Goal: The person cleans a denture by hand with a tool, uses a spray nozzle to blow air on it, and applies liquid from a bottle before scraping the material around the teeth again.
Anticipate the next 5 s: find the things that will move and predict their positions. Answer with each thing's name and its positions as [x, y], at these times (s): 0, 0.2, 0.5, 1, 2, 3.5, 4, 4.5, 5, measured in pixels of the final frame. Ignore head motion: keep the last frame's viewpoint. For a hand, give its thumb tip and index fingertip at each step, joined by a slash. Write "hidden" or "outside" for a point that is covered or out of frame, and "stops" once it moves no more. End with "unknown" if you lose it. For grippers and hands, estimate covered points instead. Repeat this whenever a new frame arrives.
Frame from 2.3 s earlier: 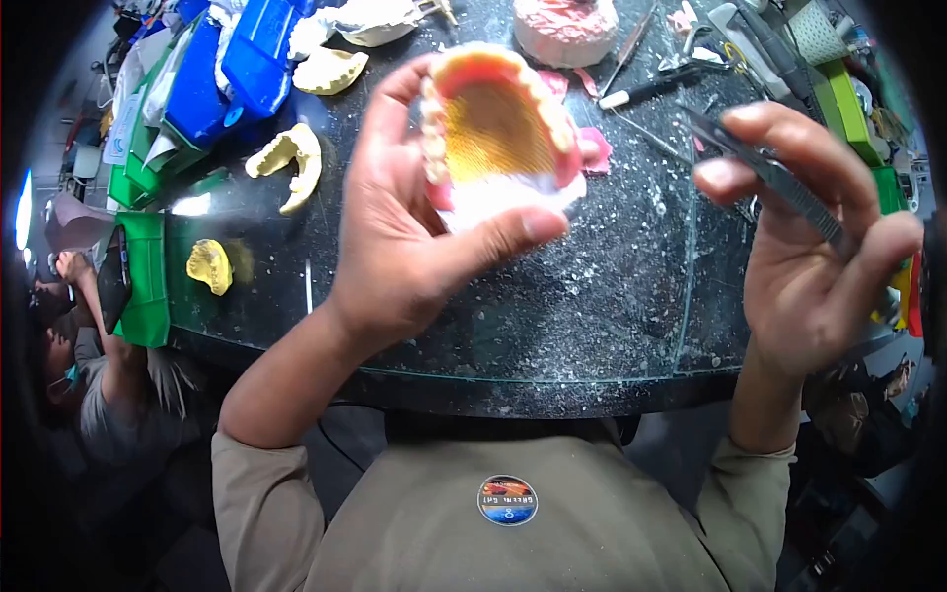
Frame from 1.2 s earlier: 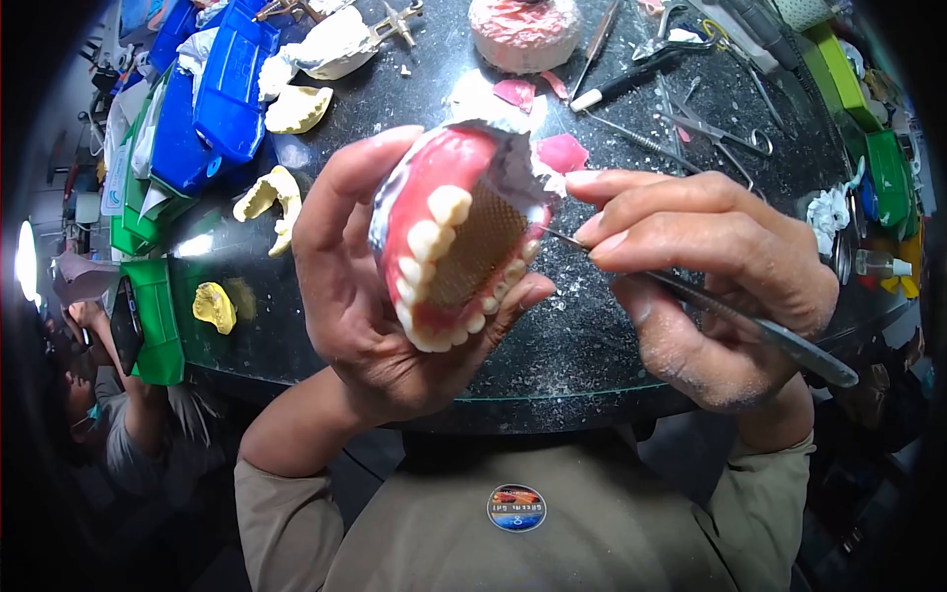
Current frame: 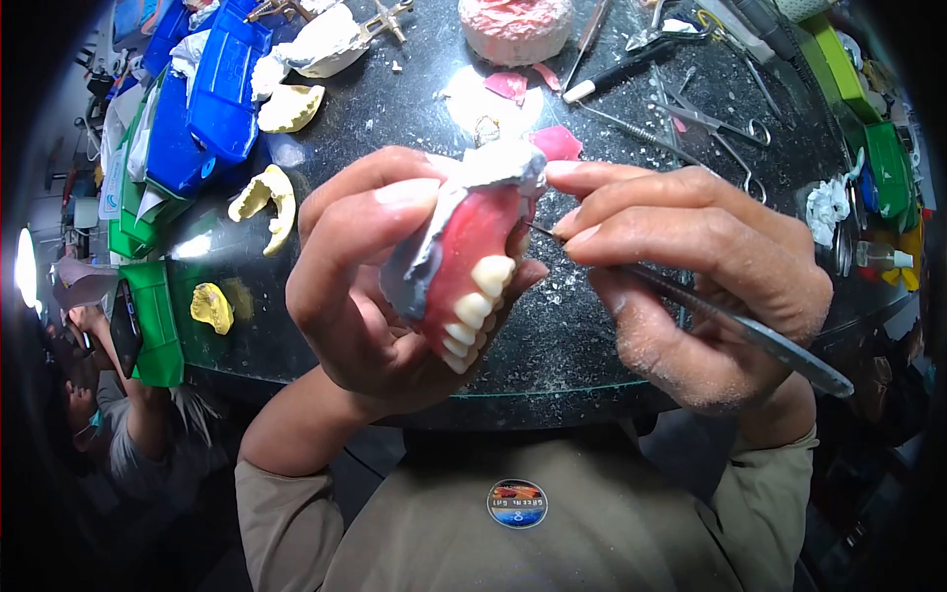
denture with gold mesh on plaster cast: [466, 252] [469, 251] [448, 222] [497, 204] [554, 261] [567, 237] [568, 239] [513, 220] [498, 222]
flat-handled metal scalpel: [707, 308] [713, 307] [825, 327] [666, 216] hidden hidden hidden hidden hidden
left hand: [538, 285]/[394, 177] [540, 286]/[399, 169] [537, 286]/[357, 121] [493, 260]/[497, 136] [477, 176]/[566, 221] [504, 211]/[554, 187] [515, 221]/[554, 192] [489, 214]/[517, 182] [478, 196]/[507, 182]
right hand: [632, 276]/[595, 240] [635, 268]/[605, 233] [749, 181]/[682, 96] [647, 251]/[619, 119] [527, 270]/[509, 205] [547, 214]/[522, 168] [550, 215]/[527, 173] [586, 206]/[519, 140] [559, 237]/[514, 147]

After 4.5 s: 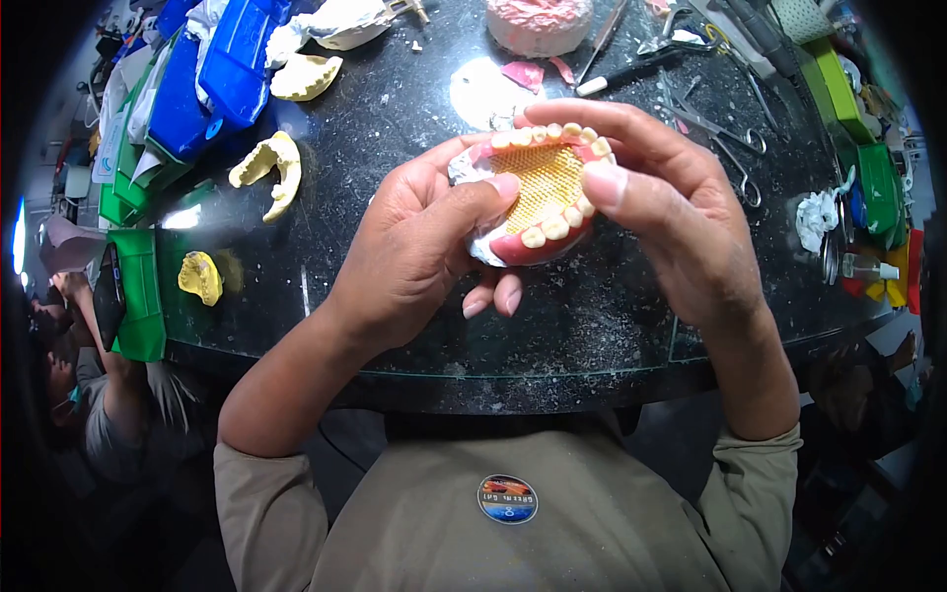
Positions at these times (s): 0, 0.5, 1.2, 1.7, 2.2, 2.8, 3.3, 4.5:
denture with gold mesh on plaster cast: [533, 192] [519, 193] [174, 437] [245, 442] [296, 429] [300, 424] [299, 426] [277, 455]
left hand: [512, 183]/[532, 162] [504, 165]/[524, 161] [168, 454]/[157, 419] [220, 439]/[217, 425] [285, 431]/[284, 417] [292, 428]/[292, 414] [286, 426]/[284, 415] [264, 496]/[246, 385]
right hand: [609, 179]/[543, 119] [586, 202]/[538, 125] [325, 453]/[306, 420] [266, 356]/[272, 321] [322, 468]/[307, 460] [335, 463]/[314, 457] [332, 462]/[312, 457] [348, 478]/[339, 461]

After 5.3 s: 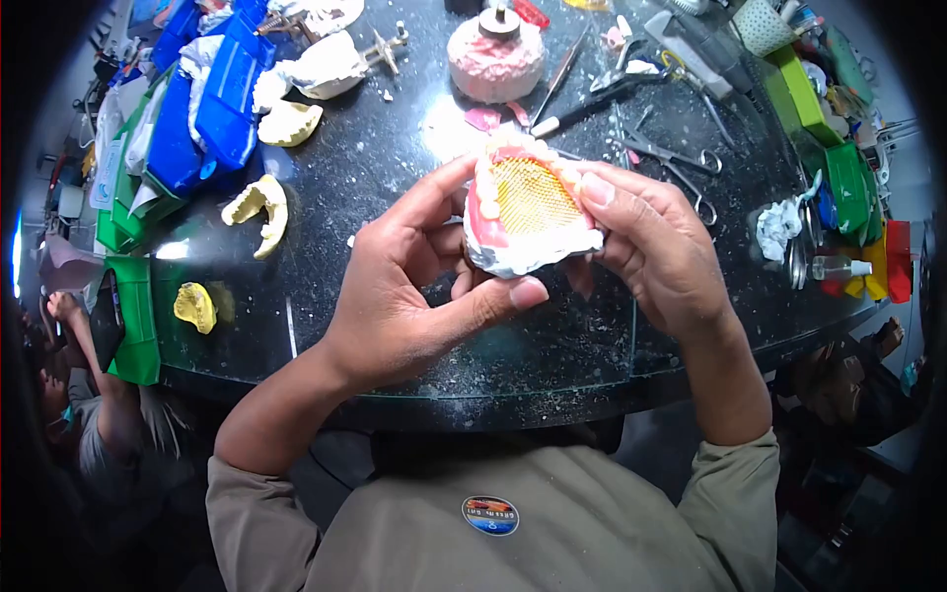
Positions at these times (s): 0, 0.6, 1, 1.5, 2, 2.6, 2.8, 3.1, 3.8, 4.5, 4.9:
denture with gold mesh on plaster cast: [528, 204] [518, 219] [517, 219] [491, 246] [461, 258] [458, 256] [458, 259] [458, 256] [452, 260] [456, 249] [458, 250]
right hand: [598, 175]/[541, 173] [579, 190]/[525, 204] [580, 194]/[528, 218] [542, 244]/[511, 212] [512, 268]/[493, 218] [499, 271]/[484, 207] [500, 275]/[482, 209] [502, 271]/[483, 205] [495, 277]/[477, 210] [502, 261]/[486, 201] [496, 265]/[479, 198]

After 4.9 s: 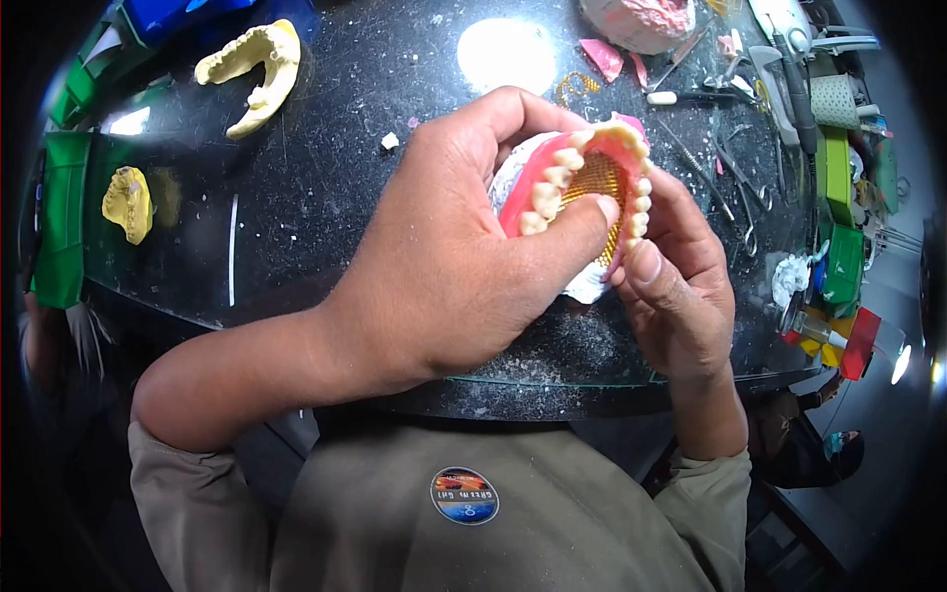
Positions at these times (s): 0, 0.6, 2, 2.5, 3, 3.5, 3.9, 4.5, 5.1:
denture with gold mesh on plaster cast: [577, 207] [617, 185] [585, 199] [596, 201] stops
left hand: [602, 207]/[593, 159] [598, 165]/[627, 168] [637, 227]/[615, 144] [503, 119]/[560, 134] [508, 118]/[564, 129] [499, 123]/[562, 142] [531, 121]/[583, 170] [532, 124]/[582, 175] [526, 124]/[578, 162]
right hand: [642, 252]/[617, 151] [692, 202]/[624, 162] [663, 251]/[622, 160] [691, 244]/[625, 177] [692, 242]/[626, 175] [696, 231]/[625, 177] [691, 223]/[625, 178] [691, 217]/[622, 180] [693, 230]/[623, 177]

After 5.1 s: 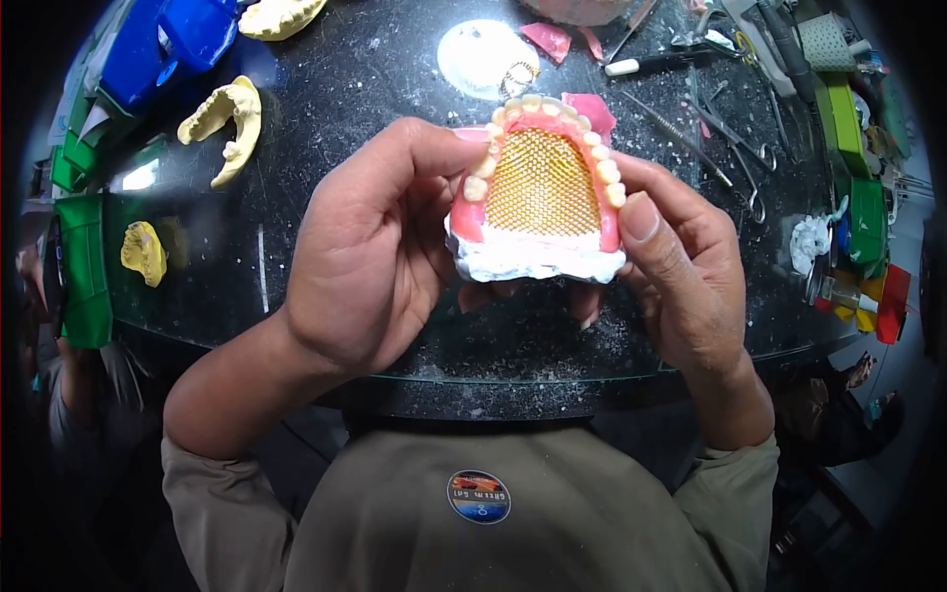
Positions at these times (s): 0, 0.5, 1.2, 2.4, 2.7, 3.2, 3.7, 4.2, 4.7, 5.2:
denture with gold mesh on plaster cast: [536, 189] [536, 187] [537, 183] [512, 182] [507, 169] [450, 96] [465, 132] [435, 138] [429, 139] [448, 141]
small white nozzle bottle: hidden hidden hidden hidden hidden hidden [874, 344] [811, 360] [798, 356] [788, 338]
left hand: [438, 130]/[506, 154] [443, 134]/[507, 158] [419, 133]/[523, 152] [529, 158]/[548, 126] [518, 141]/[541, 111] [450, 62]/[478, 49] [467, 93]/[485, 64] [417, 116]/[446, 66] [420, 180]/[475, 115] [453, 195]/[477, 102]
right hand: [643, 203]/[575, 158] [647, 202]/[578, 161] [647, 199]/[579, 163] [777, 161]/[763, 135] outside outside [846, 334]/[854, 292] [791, 341]/[794, 312] [783, 354]/[799, 336] [786, 347]/[790, 325]

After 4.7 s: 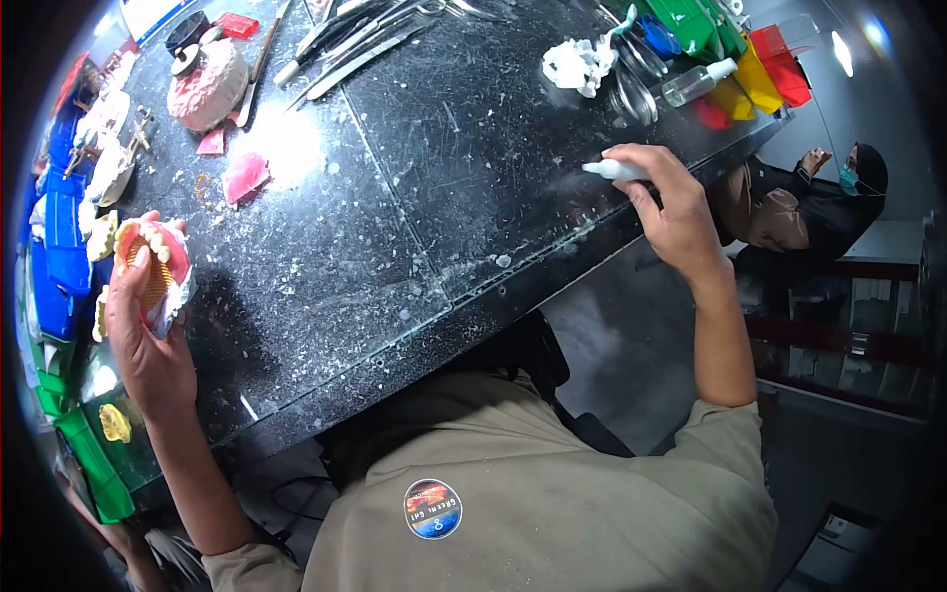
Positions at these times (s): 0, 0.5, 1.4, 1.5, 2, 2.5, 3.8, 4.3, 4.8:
denture with gold mesh on plaster cast: [152, 271] [153, 267] [157, 266] [159, 264] [141, 264] [140, 258] [145, 253] [148, 250] [140, 242]
small white nozzle bottle: [618, 170] [592, 164] [636, 75] [601, 25] outside [184, 4] [184, 4] hidden hidden
thin metal wax carver: [343, 62] [343, 62] [343, 62] [343, 62] [343, 62] [343, 62] [336, 53] [182, 61] [253, 234]
left hand: [173, 291]/[153, 247] [177, 289]/[152, 240] [132, 266]/[145, 223] [130, 267]/[148, 220] [116, 260]/[135, 225] [115, 259]/[139, 224] [107, 270]/[140, 238] [113, 266]/[142, 237] [144, 288]/[151, 206]
right hand: [630, 185]/[621, 152] [626, 175]/[599, 151] [631, 102]/[639, 66] [603, 49]/[613, 15] outside unknown

